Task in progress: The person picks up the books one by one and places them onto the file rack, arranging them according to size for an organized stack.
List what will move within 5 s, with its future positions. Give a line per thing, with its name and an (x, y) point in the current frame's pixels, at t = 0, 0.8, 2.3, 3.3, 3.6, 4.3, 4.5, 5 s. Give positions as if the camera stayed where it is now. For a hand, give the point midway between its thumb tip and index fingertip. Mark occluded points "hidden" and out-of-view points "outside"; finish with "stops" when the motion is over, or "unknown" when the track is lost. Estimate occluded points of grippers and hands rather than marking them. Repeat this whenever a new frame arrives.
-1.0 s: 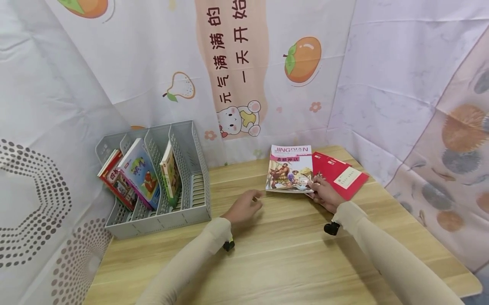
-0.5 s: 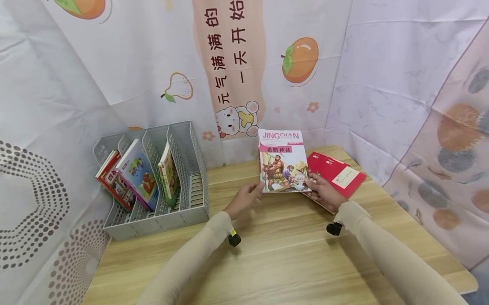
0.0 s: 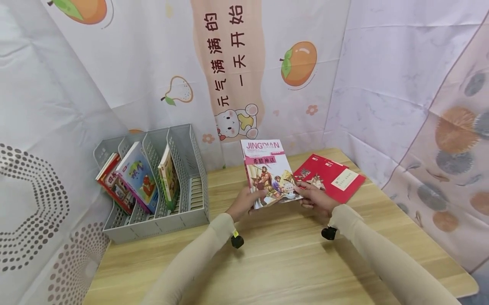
pink and white JINGDIAN book: (270, 172) (266, 169) (231, 157) (203, 155) (194, 155) (176, 157) (176, 156) (165, 157)
left hand: (272, 196) (262, 203) (236, 187) (210, 193) (203, 192) (186, 193) (188, 193) (181, 191)
right hand: (298, 188) (301, 185) (271, 197) (245, 206) (241, 206) (221, 213) (216, 215) (207, 210)

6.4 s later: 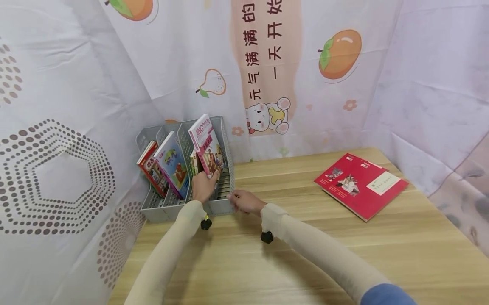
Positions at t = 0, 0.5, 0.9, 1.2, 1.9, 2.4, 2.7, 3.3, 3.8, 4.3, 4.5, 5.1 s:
pink and white JINGDIAN book: (207, 148) (209, 156) (211, 158) stops
left hand: (217, 179) (217, 179) (219, 179) (224, 180) (255, 180) (263, 184) (269, 186) (282, 191) (289, 194) (300, 200) (304, 202) (308, 207)
right hand: (233, 201) (234, 201) (234, 202) (238, 200) (263, 185) (279, 183) (289, 182) (313, 182) (337, 181) (377, 186) (384, 198) (386, 199)

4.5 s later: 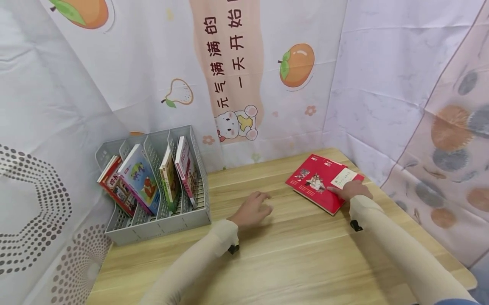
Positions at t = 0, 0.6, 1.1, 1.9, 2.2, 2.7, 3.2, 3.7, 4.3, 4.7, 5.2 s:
red book with cream title label and pale figure: (325, 181) (324, 181) (324, 181) (322, 179) (314, 178) (297, 177) (290, 181) (285, 175) (268, 166) (251, 159) (235, 155)
left hand: (277, 203) (281, 208) (278, 204) (271, 204) (272, 202) (279, 198) (286, 201) (285, 200) (267, 191) (253, 186) (240, 182)
right hand: (346, 191) (348, 192) (350, 191) (348, 180) (337, 179) (318, 177) (309, 179) (303, 192) (286, 195) (276, 198) (272, 201)

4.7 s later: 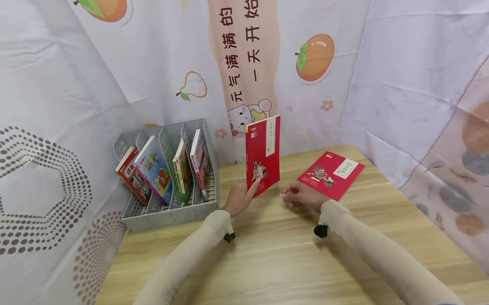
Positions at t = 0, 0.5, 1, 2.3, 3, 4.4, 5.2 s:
red book with cream title label and pale figure: (263, 156) (247, 151) (236, 149) (196, 150) (186, 152) (194, 157) (197, 160)
left hand: (264, 182) (251, 177) (241, 176) (206, 176) (195, 182) (202, 185) (207, 179)
right hand: (288, 196) (283, 198) (278, 200) (255, 201) (238, 203) (219, 206) (220, 207)

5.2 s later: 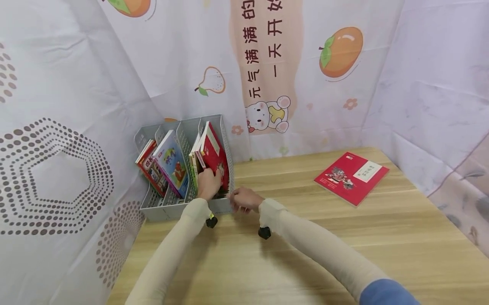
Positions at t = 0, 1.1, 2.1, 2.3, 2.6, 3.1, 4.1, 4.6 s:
left hand: (222, 175) (244, 176) (275, 181) (281, 183) (290, 186) (305, 191) (302, 194) (294, 192)
right hand: (234, 204) (251, 194) (300, 189) (305, 189) (321, 186) (357, 184) (364, 197) (362, 191)

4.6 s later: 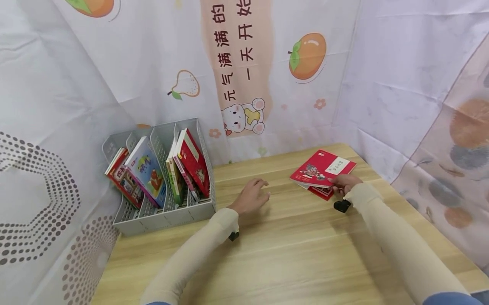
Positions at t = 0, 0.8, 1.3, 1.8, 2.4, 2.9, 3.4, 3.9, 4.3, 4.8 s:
red book with cream title label and colorful illustration: (323, 170) (319, 175) (308, 162) (294, 165) (297, 165) (286, 159) (270, 155) (252, 151) (241, 150) (225, 149)
left hand: (274, 190) (275, 190) (285, 186) (295, 191) (296, 191) (285, 186) (272, 182) (256, 178) (247, 179) (233, 177)
right hand: (337, 184) (344, 184) (332, 174) (319, 175) (316, 179) (316, 182) (304, 184) (296, 186) (290, 187) (280, 189)

